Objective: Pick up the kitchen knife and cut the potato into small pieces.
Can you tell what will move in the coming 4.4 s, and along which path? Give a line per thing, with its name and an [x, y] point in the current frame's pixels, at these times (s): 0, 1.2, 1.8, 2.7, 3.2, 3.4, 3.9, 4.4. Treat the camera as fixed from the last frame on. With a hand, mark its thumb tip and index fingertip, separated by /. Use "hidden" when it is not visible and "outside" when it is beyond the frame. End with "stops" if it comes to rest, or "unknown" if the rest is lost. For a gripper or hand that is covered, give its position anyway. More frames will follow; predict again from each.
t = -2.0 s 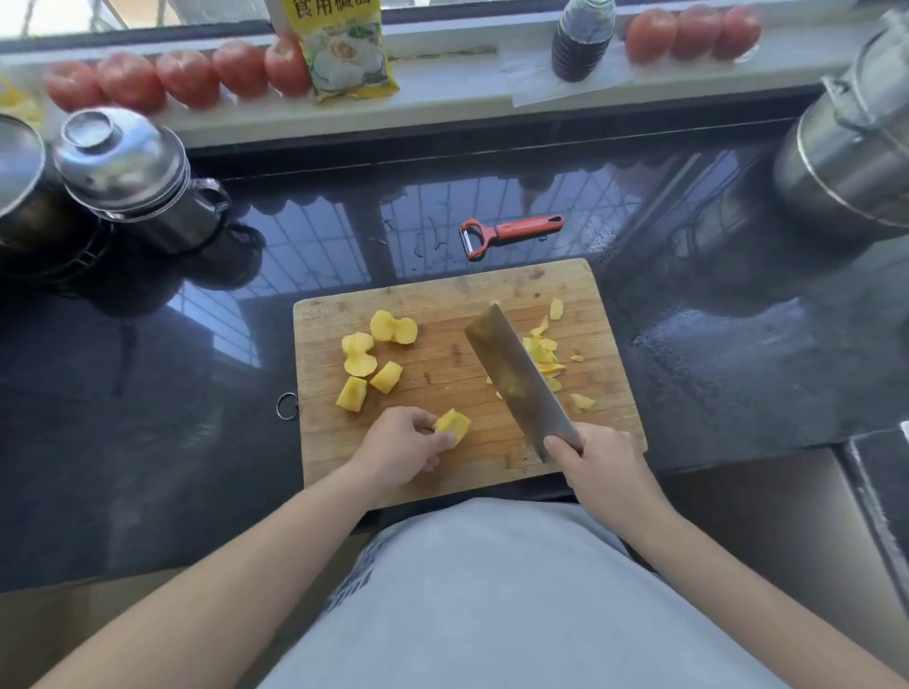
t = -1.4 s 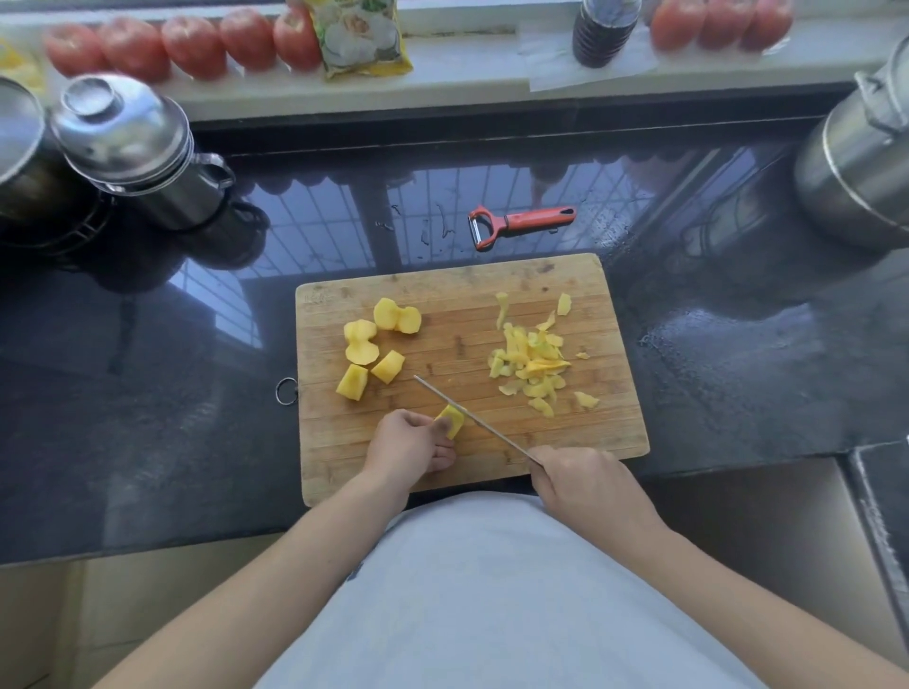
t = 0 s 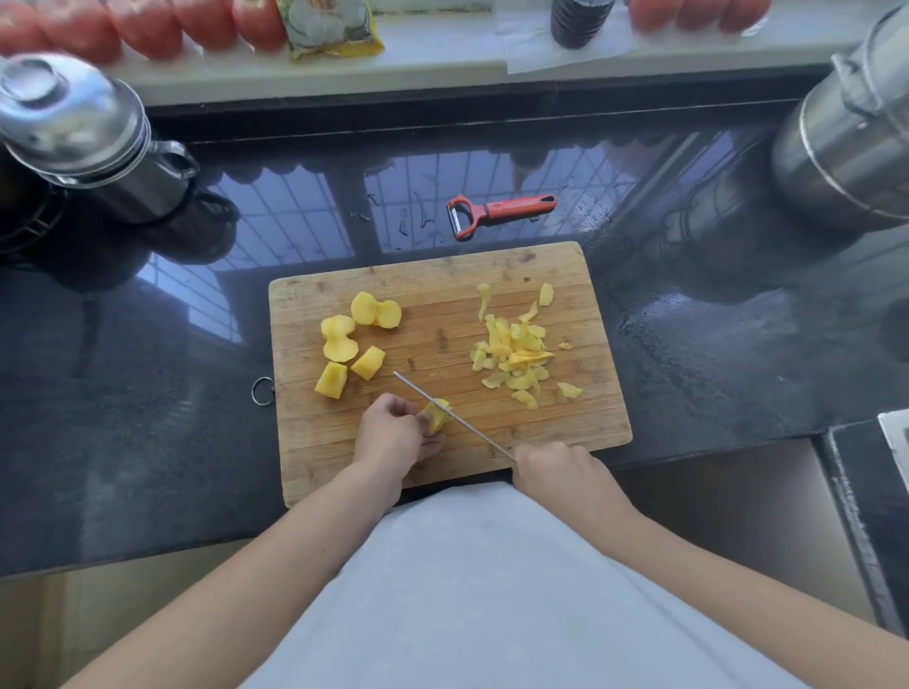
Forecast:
cleaver with wooden handle: [460, 419] [451, 403] [503, 348] [507, 348] [515, 366] [514, 370] [492, 380] [466, 416]
peeled potato chunk: [436, 415] [434, 417] [424, 421] [409, 427] [426, 410] [442, 409] [455, 408] [454, 408]
left hand: [425, 416]/[417, 413] [420, 424]/[418, 412] [427, 398]/[414, 384] [376, 351]/[395, 334] [423, 416]/[404, 413] [450, 435]/[408, 441] [444, 399]/[436, 408] [448, 407]/[437, 417]
right hand: [533, 463]/[535, 474] [499, 437]/[509, 453] [531, 398]/[547, 428] [516, 392]/[517, 402] [528, 415]/[531, 428] [535, 420]/[552, 438] [527, 426]/[546, 461] [531, 464]/[548, 472]

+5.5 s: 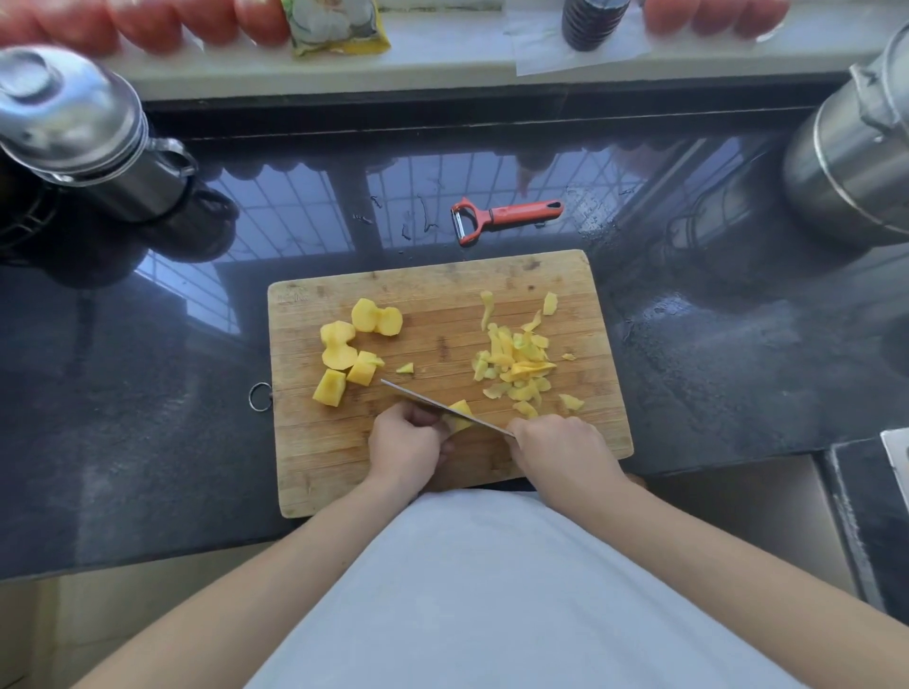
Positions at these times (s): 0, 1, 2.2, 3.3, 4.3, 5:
cleaver with wooden handle: [453, 412] [525, 355] [487, 427] [470, 423] [459, 404] [464, 402]
left hand: [451, 421]/[436, 426] [399, 393]/[413, 382] [455, 421]/[452, 428] [457, 418]/[464, 424] [457, 418]/[452, 430] [459, 419]/[451, 429]
right hand: [518, 427]/[522, 438] [543, 408]/[548, 422] [538, 474]/[549, 492] [526, 459]/[530, 469] [511, 434]/[520, 453] [511, 430]/[524, 444]

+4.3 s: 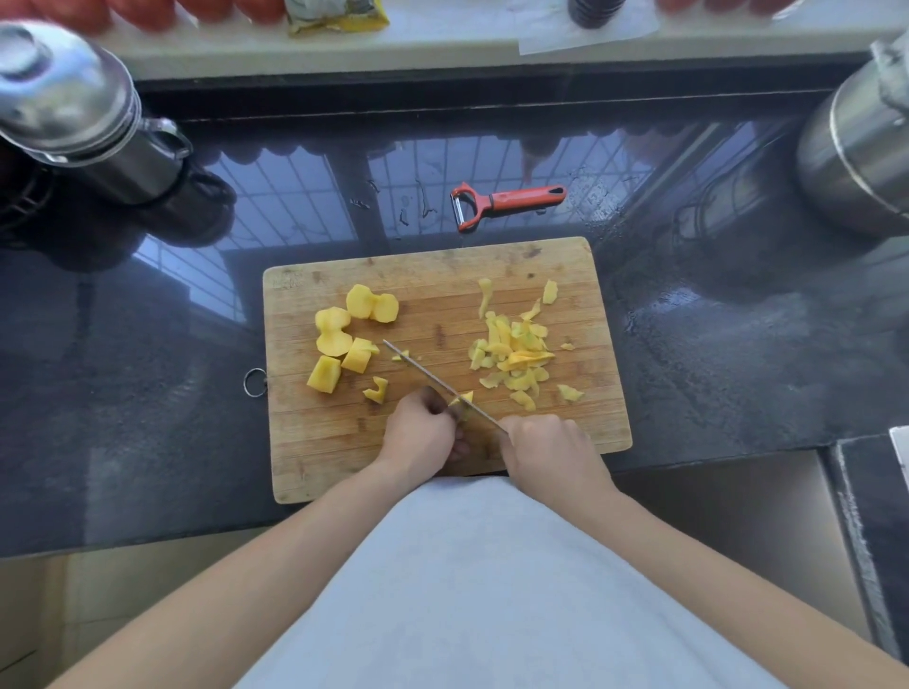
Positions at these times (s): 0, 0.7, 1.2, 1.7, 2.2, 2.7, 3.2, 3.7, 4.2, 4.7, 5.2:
cleaver with wooden handle: [453, 392] [459, 391] [512, 362] [535, 346] [569, 377] [576, 411] [517, 411] [473, 425] [465, 423] [465, 421] [443, 395]
peeled potato chunk: [460, 401] [459, 409] [457, 413] [457, 413] [454, 415] [451, 400] [442, 414] [442, 414] [436, 407] [443, 418] [446, 409]
left hand: [452, 407]/[447, 419] [454, 407]/[445, 418] [414, 344]/[437, 353] [370, 337]/[398, 346] [441, 408]/[448, 388] [458, 412]/[457, 392] [449, 413]/[441, 381] [442, 417]/[432, 433] [440, 416]/[433, 433] [434, 400]/[436, 415] [435, 401]/[435, 412]
right hand: [506, 424]/[515, 443] [506, 420]/[519, 434] [538, 420]/[569, 443] [540, 401]/[543, 412] [569, 435]/[579, 452] [576, 469]/[584, 493] [547, 468]/[562, 499] [518, 475]/[530, 490] [517, 477]/[522, 495] [514, 473]/[522, 488] [496, 451]/[497, 467]

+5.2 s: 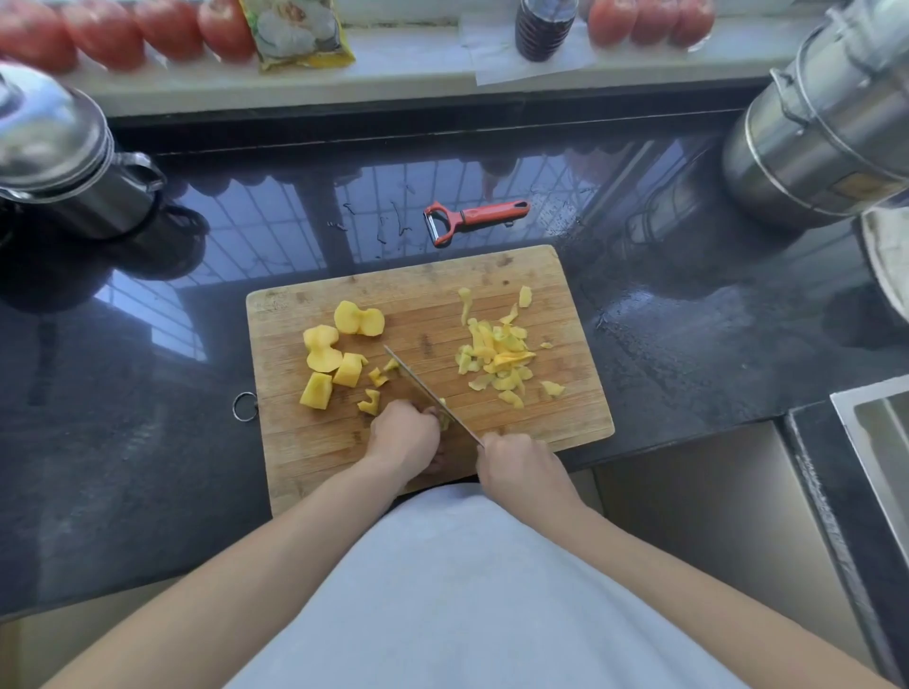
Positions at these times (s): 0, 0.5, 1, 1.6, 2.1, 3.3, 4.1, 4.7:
cleaver with wooden handle: [438, 399] [481, 397] [462, 407] [463, 429] [462, 432] [456, 427] [474, 410] [456, 400]
left hand: [429, 407]/[429, 419] [453, 413]/[437, 405] [439, 414]/[430, 430] [433, 421]/[440, 435] [430, 421]/[440, 434] [437, 419]/[440, 432] [442, 411]/[440, 421] [442, 412]/[436, 416]
right hand: [494, 446]/[496, 462] [518, 440]/[537, 476] [514, 444]/[534, 470] [529, 464]/[537, 475] [547, 507]/[548, 498] [551, 508]/[541, 493] [521, 440]/[529, 455] [508, 427]/[515, 444]

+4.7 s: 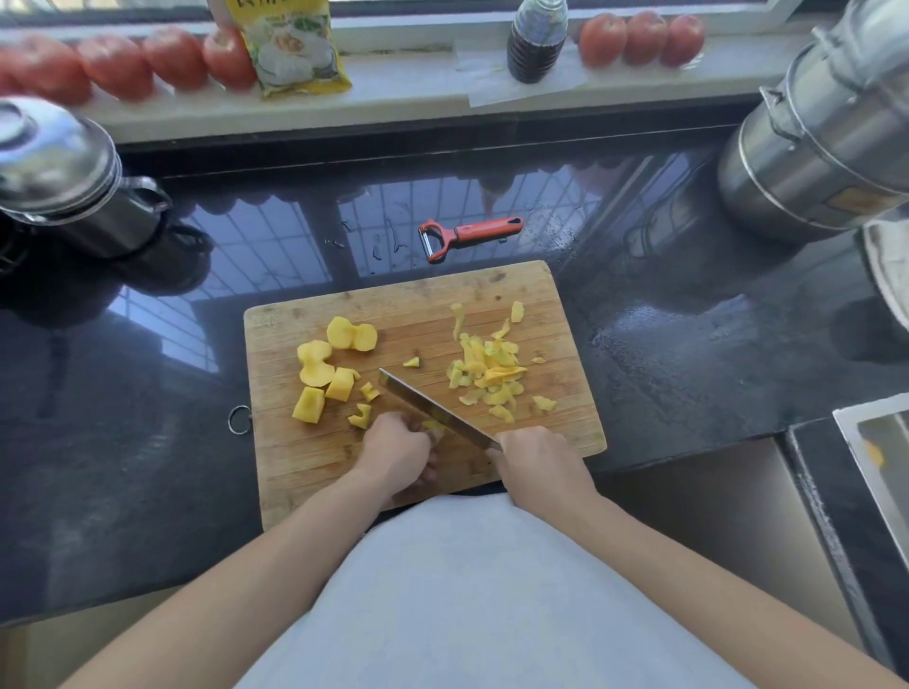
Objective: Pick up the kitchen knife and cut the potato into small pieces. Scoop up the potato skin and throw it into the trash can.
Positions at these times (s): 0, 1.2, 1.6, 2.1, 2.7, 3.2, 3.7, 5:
cleaver with wooden handle: [445, 415] [506, 423] [564, 386] [574, 362] [521, 382] [504, 269] [521, 278] [564, 372]
left hand: [432, 426]/[426, 430] [354, 356]/[397, 350] [392, 447]/[395, 431] [474, 408]/[466, 390] [394, 478]/[385, 443] [394, 504]/[396, 454] [405, 501]/[394, 450] [468, 412]/[455, 380]
right hand: [496, 442]/[503, 460] [577, 456]/[563, 426] [584, 439]/[583, 463] [618, 412]/[613, 430] [562, 436]/[557, 447] [564, 261]/[555, 268] [584, 270]/[589, 275] [589, 391]/[606, 410]

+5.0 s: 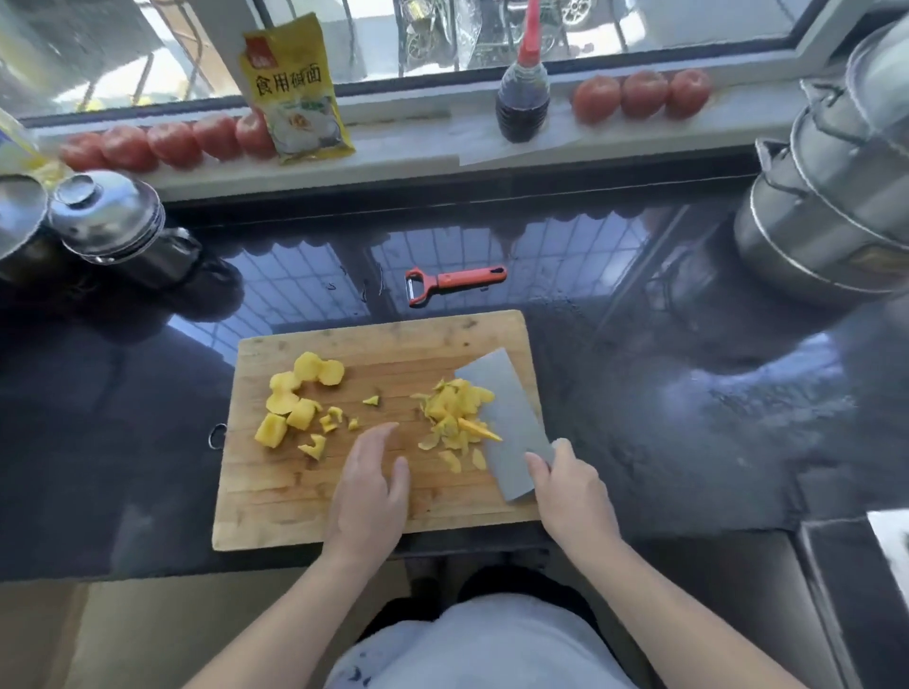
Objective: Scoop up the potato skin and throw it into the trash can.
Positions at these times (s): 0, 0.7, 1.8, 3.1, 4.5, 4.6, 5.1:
cleaver with wooden handle: [508, 426] [514, 449] [470, 442] [479, 449] stops
pile of potato peels: [456, 415] [482, 414] [461, 416] [476, 426] [492, 432] stops
left hand: [397, 455]/[393, 421] [463, 410]/[457, 375] [411, 390]/[412, 396] [417, 437]/[440, 418] [444, 438]/[450, 419] [415, 391]/[420, 375] [451, 414]/[463, 405]
right hand: [533, 449]/[548, 472] [528, 486]/[541, 515] [478, 476]/[485, 502] [486, 485]/[489, 516] stops

